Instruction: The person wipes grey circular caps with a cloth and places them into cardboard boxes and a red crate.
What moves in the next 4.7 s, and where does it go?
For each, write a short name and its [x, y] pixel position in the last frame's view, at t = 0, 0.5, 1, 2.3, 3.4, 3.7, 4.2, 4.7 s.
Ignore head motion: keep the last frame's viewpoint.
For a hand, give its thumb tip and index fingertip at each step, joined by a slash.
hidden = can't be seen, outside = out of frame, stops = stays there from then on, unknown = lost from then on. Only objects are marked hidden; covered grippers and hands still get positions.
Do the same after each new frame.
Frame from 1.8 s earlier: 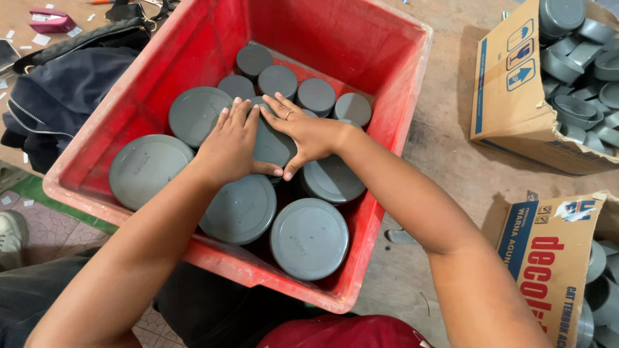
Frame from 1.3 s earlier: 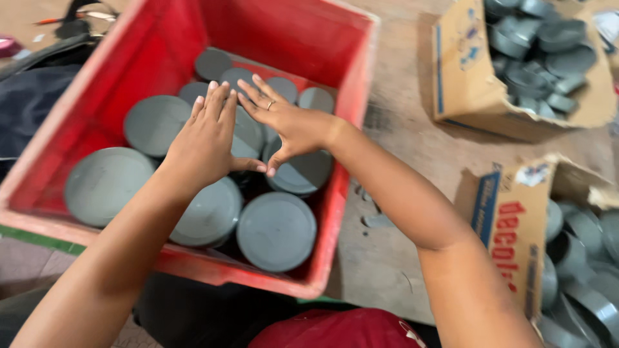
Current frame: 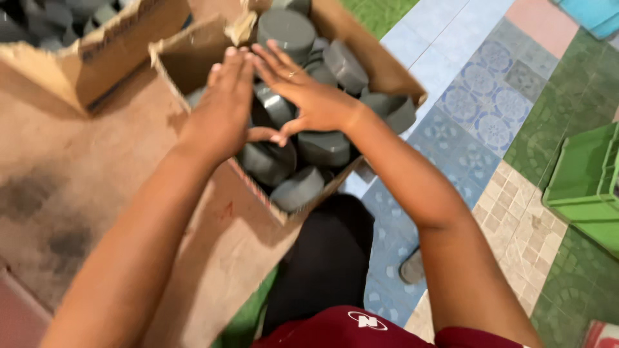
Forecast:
grey round plastic cap: [287, 35] [287, 35] [287, 40] [183, 125] [169, 294] [168, 295] [169, 293] [162, 300]
grey cloth glove with red trim: [120, 273] [120, 273] [120, 273] [120, 273] [120, 273] [118, 253] [120, 248] [97, 273]
left hand: [278, 143]/[249, 59] [301, 61]/outside [301, 65]/[272, 6] [205, 184]/[123, 108] [180, 334]/[119, 310] [179, 333]/[119, 309] [178, 332]/[120, 307] [182, 317]/[117, 304]
right hand: [273, 141]/[252, 60] [303, 70]/outside [302, 73]/[293, 4] [209, 177]/[160, 99] [155, 282]/[143, 276] [157, 270]/[148, 270] [153, 232]/[146, 233] [149, 324]/[121, 307]

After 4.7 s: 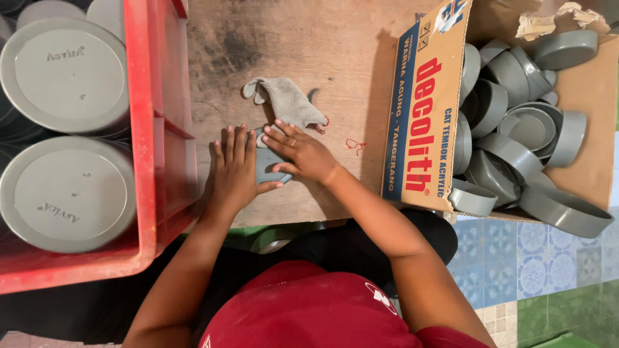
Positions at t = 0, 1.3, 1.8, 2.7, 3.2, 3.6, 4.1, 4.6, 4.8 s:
grey cloth glove with red trim: [287, 102] [296, 110] [294, 114] [290, 109] [298, 112] [298, 113] [298, 110] [301, 117] [303, 133]
left hand: [282, 187]/[252, 132] [278, 196]/[253, 131] [279, 184]/[251, 130] [281, 193]/[247, 130] [280, 190]/[255, 132] [282, 190]/[252, 135] [285, 188]/[257, 131] [280, 194]/[271, 126] [285, 195]/[265, 129]
right hand: [270, 171]/[263, 139] [271, 184]/[274, 147] [264, 186]/[264, 147] [257, 170]/[259, 134] [269, 178]/[272, 142] [265, 171]/[270, 137] [265, 163]/[273, 131] [270, 181]/[278, 146] [273, 204]/[281, 168]

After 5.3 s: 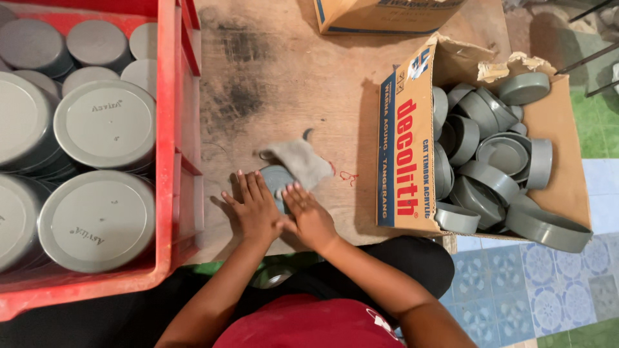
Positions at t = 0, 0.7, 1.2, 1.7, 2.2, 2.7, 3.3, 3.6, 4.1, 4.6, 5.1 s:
grey cloth glove with red trim: [302, 160] [298, 149] [298, 149] [296, 148] [303, 160] [303, 161] [298, 149] [301, 158] [299, 158] [298, 151] [301, 156]
left hand: [281, 224]/[256, 175] [282, 225]/[263, 166] [290, 221]/[258, 171] [292, 217]/[252, 179] [290, 218]/[263, 162] [292, 219]/[258, 169] [275, 223]/[263, 162] [285, 223]/[255, 168] [279, 206]/[249, 174] [287, 217]/[250, 173] [281, 216]/[262, 165]
right hand: [275, 224]/[282, 191] [272, 203]/[277, 171] [267, 195]/[272, 167] [270, 198]/[272, 171] [284, 226]/[284, 197] [283, 232]/[283, 197] [269, 201]/[274, 169] [280, 223]/[281, 190] [270, 219]/[271, 186] [277, 204]/[279, 173] [277, 218]/[279, 185]

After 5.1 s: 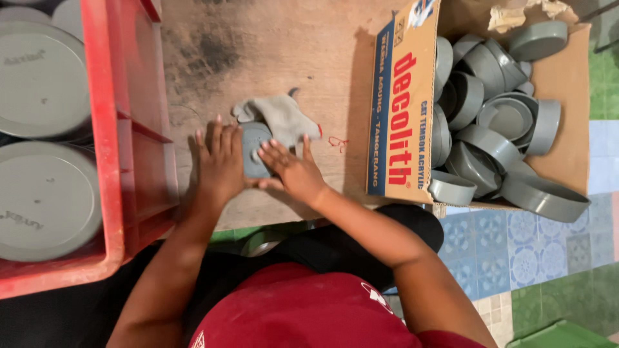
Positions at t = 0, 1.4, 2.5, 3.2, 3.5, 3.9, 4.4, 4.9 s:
grey cloth glove with red trim: [283, 117] [281, 118] [283, 120] [280, 114] [280, 129] [282, 117] stops
left hand: [264, 185]/[239, 128] [266, 178]/[221, 124] [259, 183]/[228, 118] [258, 181]/[228, 119] [259, 182]/[228, 120] [267, 182]/[224, 126] [256, 185]/[246, 123] [272, 177]/[239, 134]
right hand: [259, 187]/[260, 150] [250, 197]/[251, 155] [256, 198]/[257, 160] [255, 184]/[251, 147] [260, 210]/[256, 171] [258, 191]/[256, 152] [256, 191]/[253, 157] [265, 190]/[265, 157]

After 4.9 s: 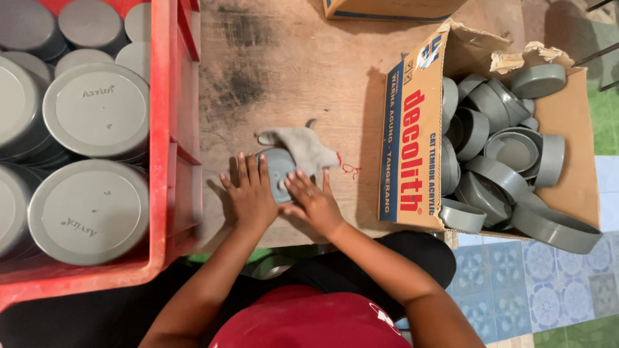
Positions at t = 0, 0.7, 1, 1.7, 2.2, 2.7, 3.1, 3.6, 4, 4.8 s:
grey cloth glove with red trim: [304, 147] [307, 154] [304, 137] [308, 152] [309, 148] [306, 148] [307, 138] [309, 141] [309, 134] [314, 148]
left hand: [289, 200]/[262, 159] [288, 210]/[270, 151] [294, 202]/[263, 156] [287, 212]/[272, 155] [285, 204]/[260, 150] [274, 206]/[261, 146] [287, 203]/[262, 157] [285, 210]/[273, 150] [297, 205]/[265, 154] [292, 206]/[274, 149]
right hand: [283, 212]/[284, 181] [284, 224]/[288, 189] [274, 192]/[280, 157] [283, 222]/[285, 188] [280, 217]/[283, 180] [271, 217]/[276, 178] [271, 193]/[279, 158] [278, 204]/[283, 169] [278, 181]/[282, 152] [283, 220]/[288, 180]

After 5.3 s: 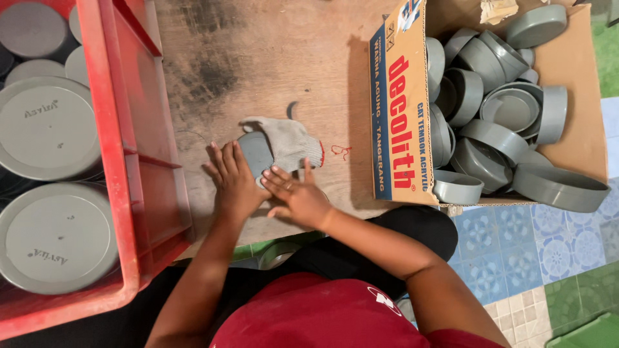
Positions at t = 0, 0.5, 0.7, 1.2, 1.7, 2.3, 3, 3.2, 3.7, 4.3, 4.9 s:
grey cloth glove with red trim: [290, 141] [289, 127] [286, 129] [277, 120] [282, 114] [282, 117] [282, 117] [282, 117] [282, 117] [282, 117] [273, 112]
left hand: [269, 186]/[235, 145] [273, 189]/[235, 143] [265, 197]/[235, 145] [277, 192]/[235, 144] [275, 196]/[229, 140] [266, 188]/[246, 141] [280, 179]/[258, 137] [272, 193]/[257, 164] [282, 201]/[241, 158] [279, 196]/[234, 152] [279, 195]/[231, 151]
right hand: [268, 219]/[263, 180] [266, 189]/[266, 155] [252, 199]/[252, 157] [246, 172]/[248, 138] [276, 197]/[252, 129] [277, 188]/[267, 140] [266, 157]/[265, 147] [268, 183]/[262, 168] [268, 196]/[265, 178] [272, 136]/[265, 132] [275, 131]/[272, 125]

